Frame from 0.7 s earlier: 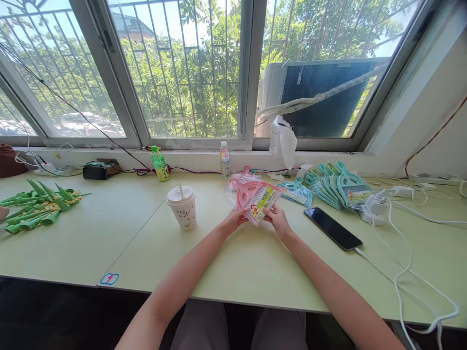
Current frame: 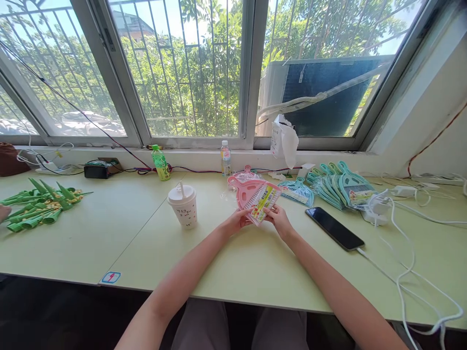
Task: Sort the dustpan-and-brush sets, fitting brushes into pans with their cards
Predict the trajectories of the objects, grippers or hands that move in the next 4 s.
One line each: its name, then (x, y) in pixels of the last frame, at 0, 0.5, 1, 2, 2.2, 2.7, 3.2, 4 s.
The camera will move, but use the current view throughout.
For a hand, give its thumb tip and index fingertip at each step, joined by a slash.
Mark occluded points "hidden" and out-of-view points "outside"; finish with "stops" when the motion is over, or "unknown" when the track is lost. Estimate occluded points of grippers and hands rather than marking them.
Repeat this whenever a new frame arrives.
right hand: (263, 207)/(263, 204) (263, 206)/(264, 203) (263, 207)/(264, 204) (261, 208)/(262, 204) (264, 205)/(263, 203) (265, 207)/(268, 202) (283, 200)/(284, 197) (263, 206)/(270, 203)

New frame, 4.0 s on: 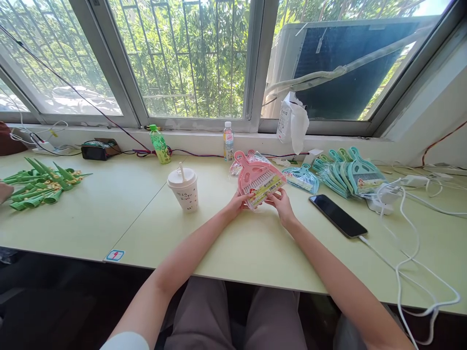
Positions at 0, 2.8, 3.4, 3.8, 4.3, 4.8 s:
pink dustpan-and-brush set in clear wrapper: (260, 181) (262, 186) (254, 185) (241, 168) (233, 158) (245, 159)
colorful printed label card: (298, 183) (298, 183) (298, 183) (298, 183) (298, 183) (289, 179)
left hand: (256, 194)/(256, 185) (250, 193)/(249, 187) (244, 188)/(245, 187) (228, 180)/(225, 177) (238, 188)/(240, 187) (238, 185)/(237, 182)
right hand: (266, 192)/(273, 189) (275, 192)/(275, 183) (266, 196)/(275, 189) (260, 180)/(268, 174) (254, 171)/(261, 165) (288, 184)/(289, 179)

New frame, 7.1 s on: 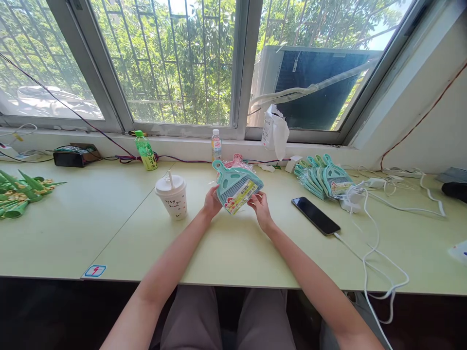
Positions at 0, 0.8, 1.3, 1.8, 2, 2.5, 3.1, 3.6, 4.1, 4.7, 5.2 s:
teal dustpan: (238, 188) (238, 190) (243, 195) (264, 186) (263, 185) (248, 193) (235, 191) (251, 194) (250, 207) (250, 223) (250, 223)
teal hand brush: (235, 182) (235, 185) (239, 193) (261, 181) (261, 180) (244, 189) (235, 191) (257, 195) (259, 202) (277, 215) (282, 211)
colorful printed label card: (241, 196) (243, 201) (251, 201) (269, 192) (269, 192) (254, 198) (307, 192) (307, 192) hidden hidden hidden
clear plastic bag: (225, 190) (224, 189) (222, 191) (221, 182) (191, 177) (193, 184) stops
left hand: (220, 185)/(227, 185) (222, 188)/(229, 186) (215, 185)/(224, 184) (211, 184)/(217, 184) (195, 182)/(199, 179) (236, 194)/(239, 197) (226, 187)/(227, 192) (252, 206)/(247, 200) unknown
right hand: (253, 194)/(255, 194) (245, 201)/(253, 193) (251, 197)/(256, 193) (270, 191)/(275, 191) (270, 191)/(274, 191) (257, 195)/(260, 193) (287, 187)/(282, 191) (253, 195)/(255, 191) (257, 192)/(258, 192) (276, 206)/(279, 206) (281, 200)/(285, 201)

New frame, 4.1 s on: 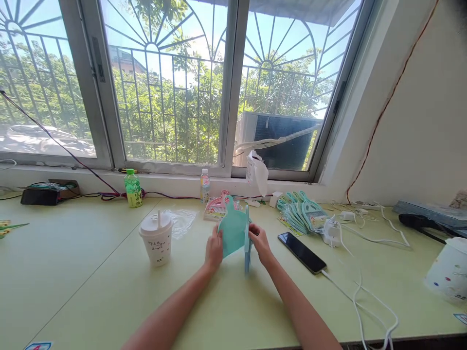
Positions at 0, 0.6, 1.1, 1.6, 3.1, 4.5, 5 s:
teal dustpan: (239, 246) (239, 264) (239, 264) (253, 263) (251, 257) (247, 261) (243, 243)
teal hand brush: (247, 240) (267, 254) (271, 250) (253, 260) (247, 260) (243, 259) (242, 242)
right hand: (245, 229)/(246, 230) (264, 244)/(268, 244) (269, 237)/(273, 238) (247, 243)/(248, 242) (235, 246)/(238, 245) (243, 234)/(244, 229) (257, 226)/(254, 230)

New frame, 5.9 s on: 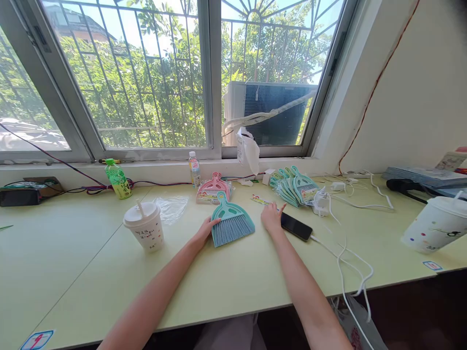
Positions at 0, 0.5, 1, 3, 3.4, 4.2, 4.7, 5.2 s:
teal dustpan: (231, 222) (232, 223) (230, 218) (227, 213) (228, 213) (229, 212) (232, 207) (241, 206)
teal hand brush: (231, 220) (231, 221) (229, 216) (224, 208) (225, 209) (226, 207) (229, 203) (239, 203)
colorful printed label card: (261, 201) (263, 202) (258, 216) hidden (230, 219) (233, 217) (237, 213) (244, 210)
left hand: (223, 218)/(223, 217) (222, 218)/(223, 217) (223, 218)/(222, 212) (221, 219)/(221, 211) (221, 220)/(220, 209) (222, 219)/(222, 212) (209, 209)/(212, 208) (185, 211)/(192, 205)
right hand: (266, 210)/(265, 209) (271, 204)/(276, 199) (265, 215)/(262, 207) unknown

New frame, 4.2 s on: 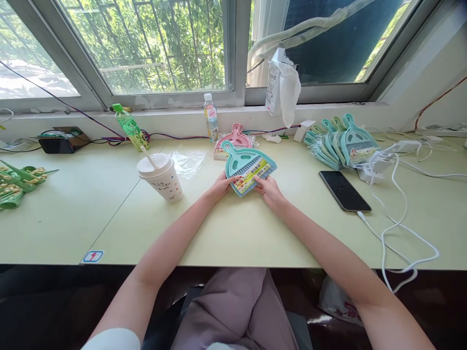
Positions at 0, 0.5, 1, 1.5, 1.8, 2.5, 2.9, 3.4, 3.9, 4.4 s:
teal dustpan: (248, 169) (253, 164) (264, 164) (273, 161) (254, 166) (242, 176) (241, 176) (244, 175) (247, 166) (250, 166)
teal hand brush: (245, 164) (249, 160) (261, 160) (271, 157) (251, 162) (237, 174) (236, 174) (239, 172) (245, 161) (246, 161)
colorful printed label card: (252, 176) (258, 171) (267, 169) (275, 167) (259, 172) (249, 181) (248, 181) (248, 179) (253, 173) (254, 174)
clear plastic bag: (188, 163) (188, 163) (185, 162) (198, 152) (193, 162) (191, 164) (213, 141) (215, 155) (223, 147) (244, 161)
left hand: (240, 177)/(240, 169) (225, 165)/(229, 164) (199, 166)/(206, 160) (215, 169)/(214, 168) (212, 175)/(216, 170) (195, 174)/(204, 167) (209, 168)/(218, 167) (219, 169)/(226, 170) (210, 160)/(206, 155) (239, 179)/(245, 176)
right hand: (253, 176)/(255, 175) (259, 173)/(261, 169) (269, 171)/(271, 169) (276, 169)/(280, 167) (261, 172)/(264, 169) (251, 180)/(252, 176) (250, 180)/(252, 176) (250, 179)/(253, 176) (254, 174)/(256, 172) (255, 174)/(258, 172)

